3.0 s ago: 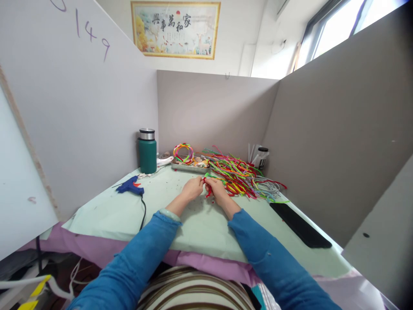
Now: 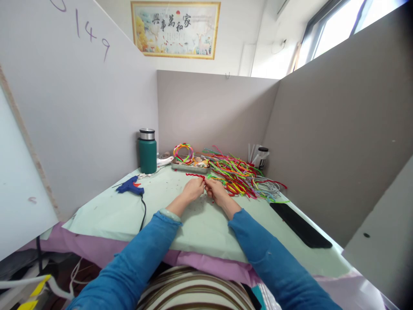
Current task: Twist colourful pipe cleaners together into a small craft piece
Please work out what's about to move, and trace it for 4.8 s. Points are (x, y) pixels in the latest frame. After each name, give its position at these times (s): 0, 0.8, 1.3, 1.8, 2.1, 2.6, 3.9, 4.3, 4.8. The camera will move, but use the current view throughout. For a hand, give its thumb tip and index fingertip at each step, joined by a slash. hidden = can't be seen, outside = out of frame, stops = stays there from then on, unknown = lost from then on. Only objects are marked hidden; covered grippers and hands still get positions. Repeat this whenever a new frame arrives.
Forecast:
left hand: (204, 182)/(205, 187) (204, 180)/(205, 186) (203, 179)/(204, 186) (204, 179)/(202, 181) (204, 180)/(204, 178) (205, 180)/(208, 178) (203, 182)/(205, 186) stops

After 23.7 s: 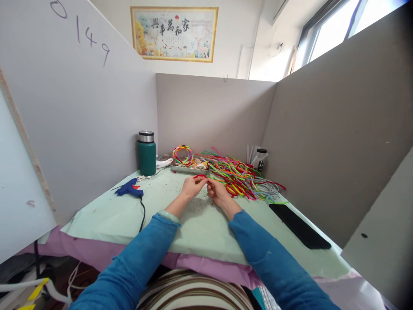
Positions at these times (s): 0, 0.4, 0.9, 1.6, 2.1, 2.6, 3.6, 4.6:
right hand: (208, 178)/(208, 183) (208, 178)/(208, 182) (206, 180)/(207, 185) (205, 179)/(205, 186) (205, 180)/(205, 186) (202, 182)/(203, 190) (205, 179)/(205, 187) (202, 186)/(203, 189)

